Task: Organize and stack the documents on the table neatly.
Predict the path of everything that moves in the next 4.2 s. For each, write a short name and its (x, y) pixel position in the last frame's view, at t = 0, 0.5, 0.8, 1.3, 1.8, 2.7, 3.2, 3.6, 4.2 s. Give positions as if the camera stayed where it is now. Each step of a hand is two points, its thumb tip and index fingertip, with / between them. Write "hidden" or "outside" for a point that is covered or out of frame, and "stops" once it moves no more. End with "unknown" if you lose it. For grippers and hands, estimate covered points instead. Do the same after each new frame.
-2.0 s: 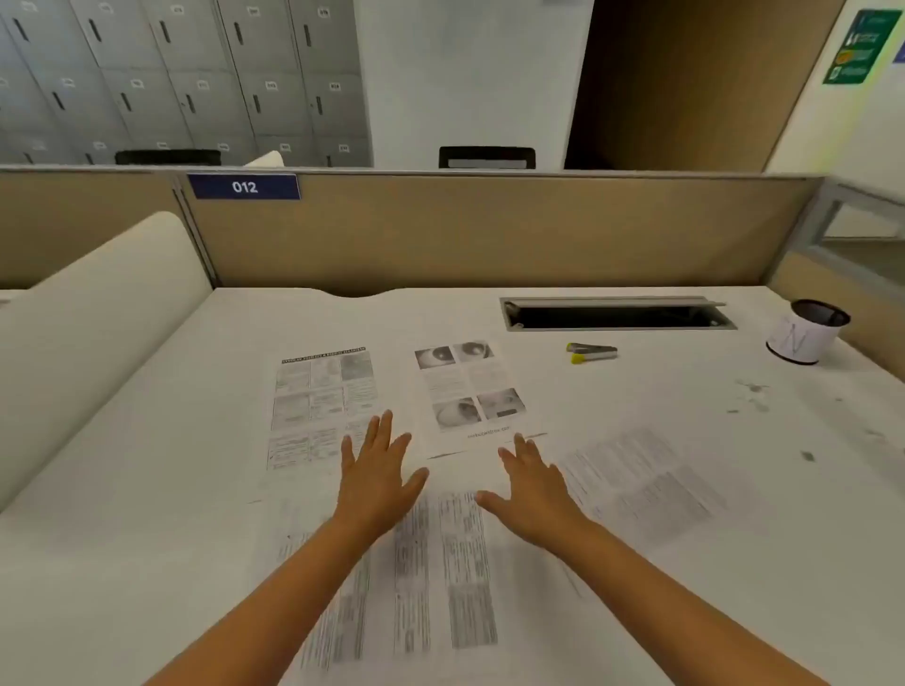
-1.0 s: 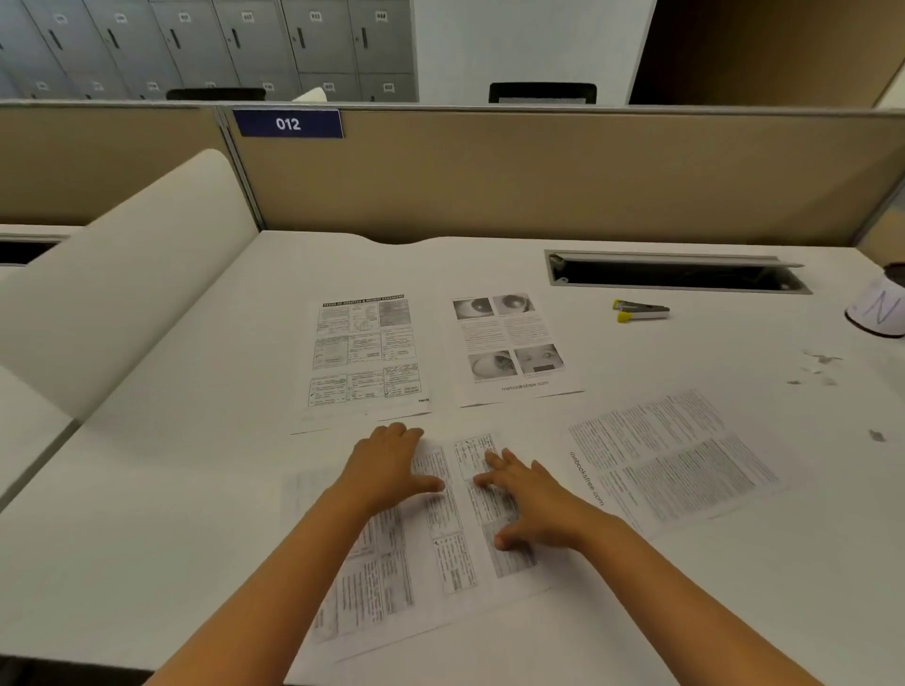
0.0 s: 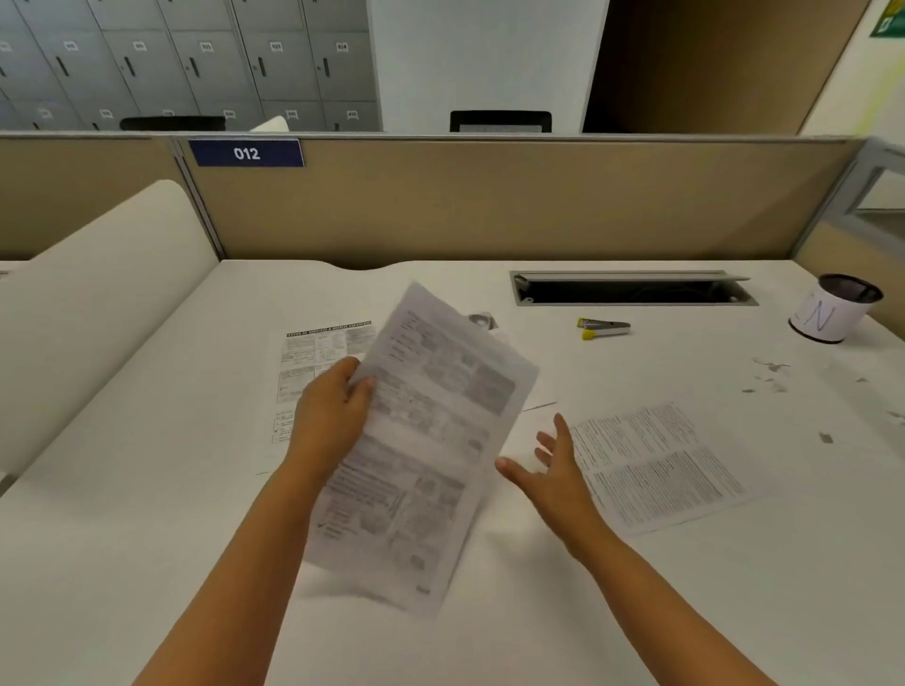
printed sheet with boxed notes: (417, 446) (455, 433) (453, 452) (452, 451) (443, 450) (404, 397) hidden hidden hidden
two-column text sheet: (653, 464) (653, 464) (624, 470) (632, 470) (637, 355) (511, 425) (493, 440) (435, 461) (413, 469)
sheet with eye photos: (495, 332) (495, 332) (495, 332) (495, 332) (495, 332) (495, 332) (495, 332) (495, 332) (473, 345)
left hand: (369, 375)/(369, 393) (401, 437)/(406, 416) (403, 460)/(408, 440) (401, 463)/(405, 442) (395, 467)/(400, 440) (421, 434)/(432, 405) (418, 430)/(428, 409) (377, 469)/(381, 444) (353, 481)/(352, 459)
right hand: (493, 460)/(551, 410) (517, 452)/(514, 443) (653, 452)/(709, 442) (683, 481)/(760, 450) (647, 307)/(712, 254) (552, 346)/(554, 339) (531, 351)/(541, 349) (506, 392)/(530, 371) (488, 389)/(526, 367)

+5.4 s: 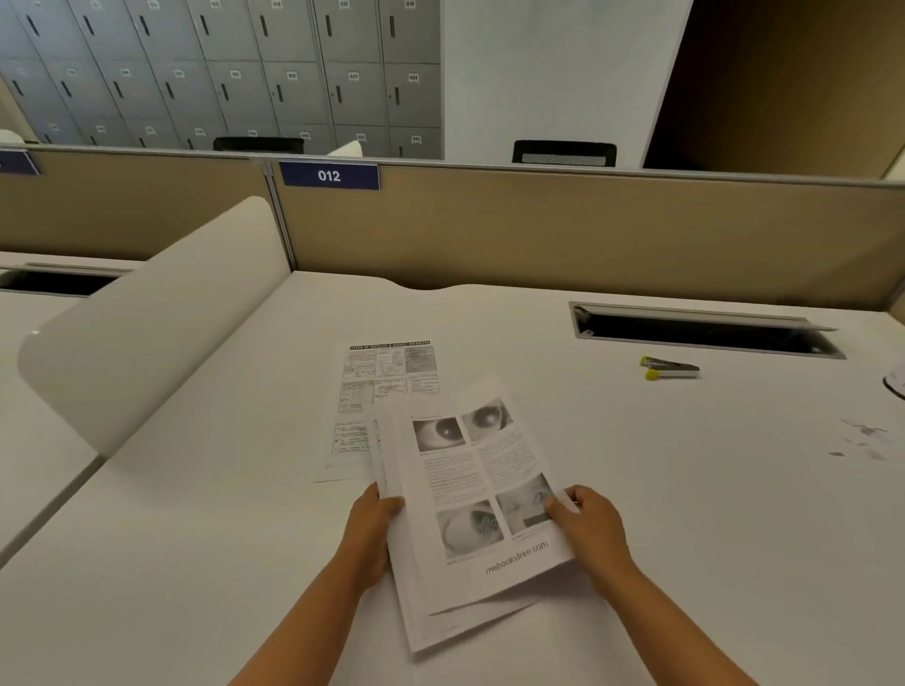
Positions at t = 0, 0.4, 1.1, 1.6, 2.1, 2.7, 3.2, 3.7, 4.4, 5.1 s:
sheet with eye photos: (481, 484) (472, 491) (495, 409) (515, 382) (502, 414) (520, 436) (529, 427) (517, 420) (512, 476) (522, 457)
sheet with black title banner: (375, 396) (375, 396) (375, 396) (375, 396) (375, 396) (375, 396) (375, 396) (375, 396) (375, 396) (394, 405)
left hand: (400, 504)/(409, 481) (410, 508)/(418, 482) (434, 456)/(425, 428) (396, 403)/(401, 377) (397, 435)/(398, 408) (417, 447)/(415, 419) (429, 423)/(428, 401) (473, 442)/(476, 418) (445, 457)/(464, 437) (369, 428)/(325, 409)
right hand: (545, 498)/(550, 514) (542, 509)/(545, 518) (530, 495)/(542, 476) (593, 430)/(602, 405) (584, 440)/(590, 409) (595, 455)/(603, 421) (603, 448)/(604, 429) (564, 472)/(570, 456) (552, 475)/(543, 474) (565, 449)/(561, 445)

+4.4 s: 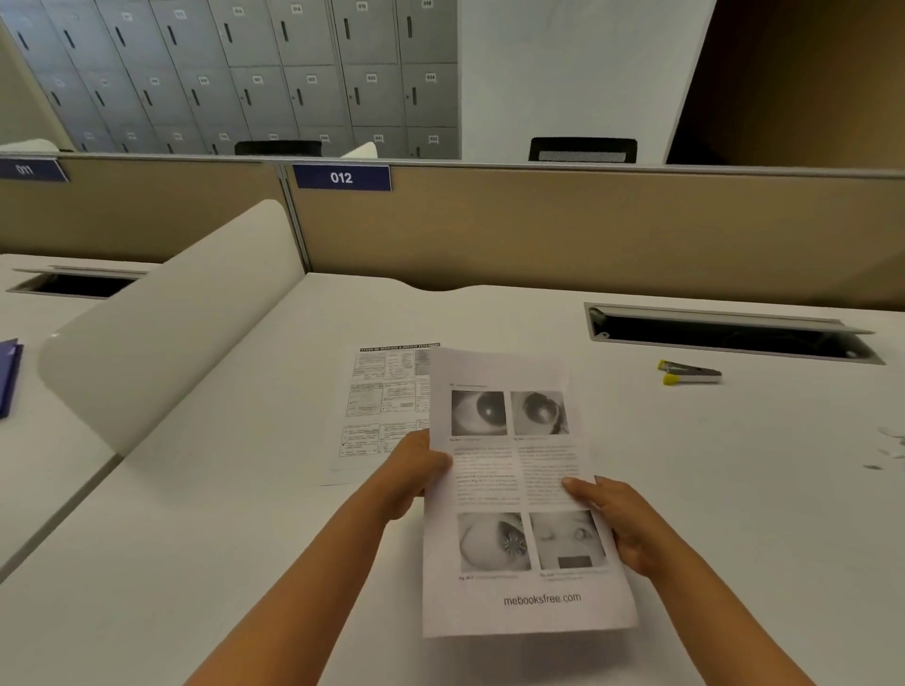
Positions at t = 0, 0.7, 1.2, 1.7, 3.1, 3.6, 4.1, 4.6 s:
sheet with eye photos: (519, 484) (528, 463) (540, 462) (538, 467) hidden hidden hidden hidden
sheet with black title banner: (385, 407) (397, 405) (385, 407) (411, 335) (498, 353) (488, 372) (487, 394) (451, 355)
left hand: (449, 463)/(468, 442) (376, 431)/(332, 411) (329, 408)/(330, 407) (345, 366)/(353, 357) (430, 402)/(434, 380) (438, 390)/(445, 368) (453, 408)/(451, 376) (449, 393)/(438, 365)
right hand: (559, 483)/(551, 483) (573, 457)/(569, 452) (582, 456)/(579, 451) (580, 459)/(574, 453) (565, 414)/(566, 393) (551, 408)/(552, 391) (531, 420)/(533, 398) (523, 444)/(537, 443)

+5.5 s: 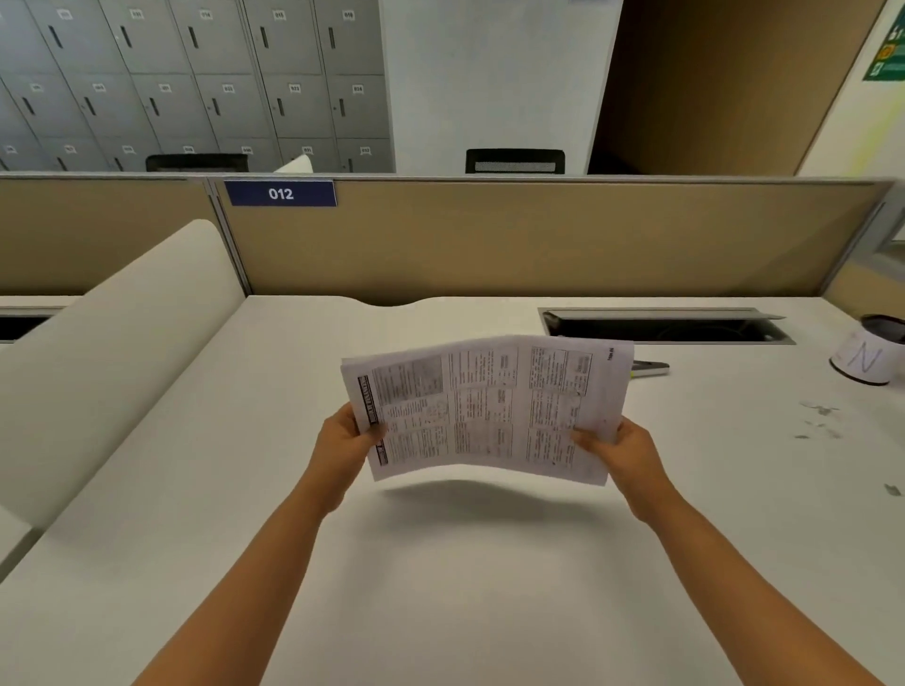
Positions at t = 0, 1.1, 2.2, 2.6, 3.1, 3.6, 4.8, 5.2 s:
sheet with black title banner: (488, 407) (499, 418) (507, 398) (485, 428) (477, 404) (487, 394) (528, 431) (529, 420)
left hand: (385, 425)/(389, 403) (393, 458)/(410, 438) (420, 449)/(427, 434) (436, 460)/(442, 435) (433, 453)/(440, 430) (426, 423)/(436, 428) (422, 458)/(434, 439) (405, 446)/(417, 433)
right hand: (570, 434)/(571, 413) (578, 449)/(582, 428) (537, 435)/(545, 414) (528, 451)/(524, 421) (522, 449)/(515, 429) (530, 424)/(555, 381) (604, 454)/(605, 438) (606, 442)/(609, 426)

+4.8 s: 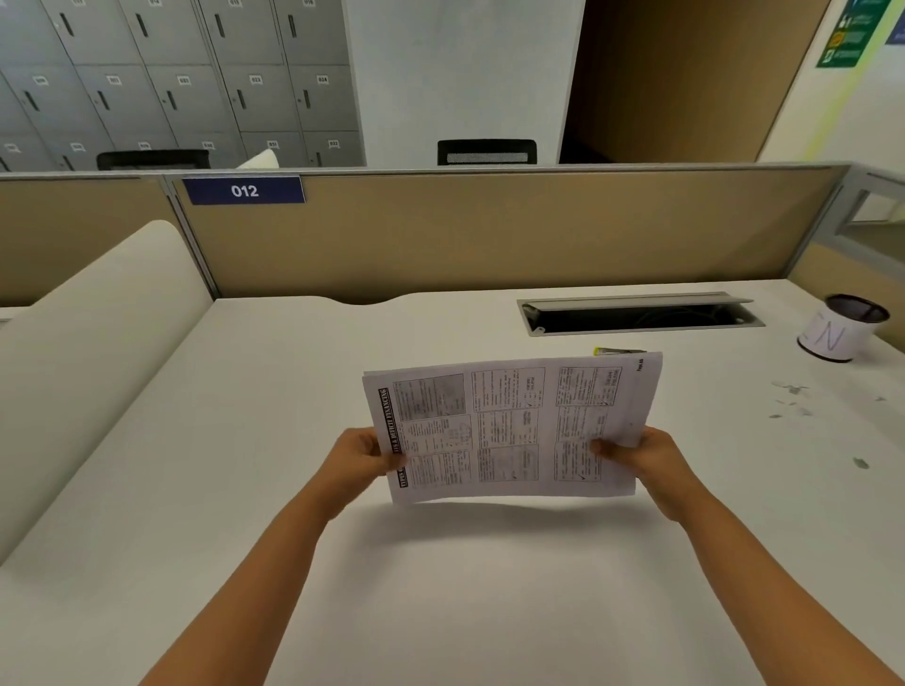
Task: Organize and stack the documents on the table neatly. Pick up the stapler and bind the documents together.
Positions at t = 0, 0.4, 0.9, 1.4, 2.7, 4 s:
sheet with black title banner: (512, 427) (513, 416) (509, 426) (506, 470) (523, 449) (452, 432)
left hand: (406, 461)/(417, 441) (387, 450)/(399, 435) (384, 458)/(394, 443) (391, 487)/(395, 483) (412, 513)/(415, 505) (404, 505)/(405, 497)
right hand: (589, 446)/(589, 429) (589, 434)/(592, 417) (586, 440)/(592, 422) (582, 465)/(585, 447) (598, 469)/(600, 456) (617, 366)/(610, 346)

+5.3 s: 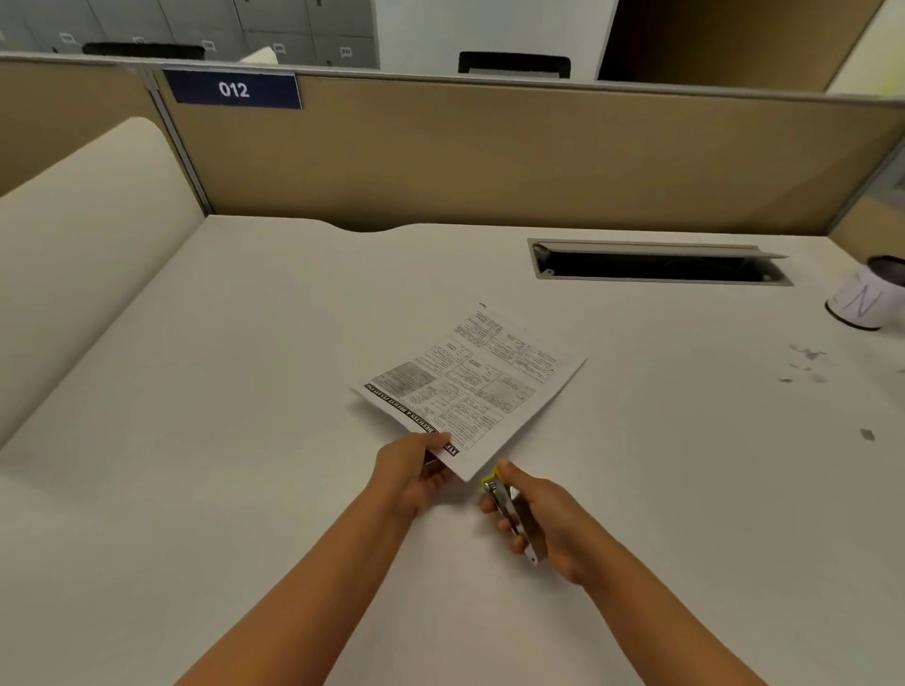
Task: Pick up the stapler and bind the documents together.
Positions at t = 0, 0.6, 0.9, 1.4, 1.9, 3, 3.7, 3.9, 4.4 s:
sheet with black title banner: (470, 385) (470, 394) (472, 393) (477, 391) (474, 382) (461, 356) (484, 312) (467, 342) (486, 368)
yellow-tipped metal stapler: (511, 516) (481, 511) (478, 506) (481, 499) (552, 491) (581, 452) (595, 488) stops
left hand: (452, 446)/(449, 438) (452, 442)/(449, 434) (456, 437)/(453, 434) (457, 432)/(456, 429) (448, 427)/(443, 419) (402, 357)/(416, 344) (406, 186)/(424, 201) (393, 215)/(405, 201) (420, 421)/(425, 408)
right hand: (494, 459)/(480, 496) (471, 454)/(455, 469) (469, 449)/(458, 464) (469, 440)/(457, 462) (544, 432)/(527, 461) (546, 442)/(588, 416) (533, 370)/(535, 340) (528, 388)/(518, 378) (539, 395)/(529, 386)

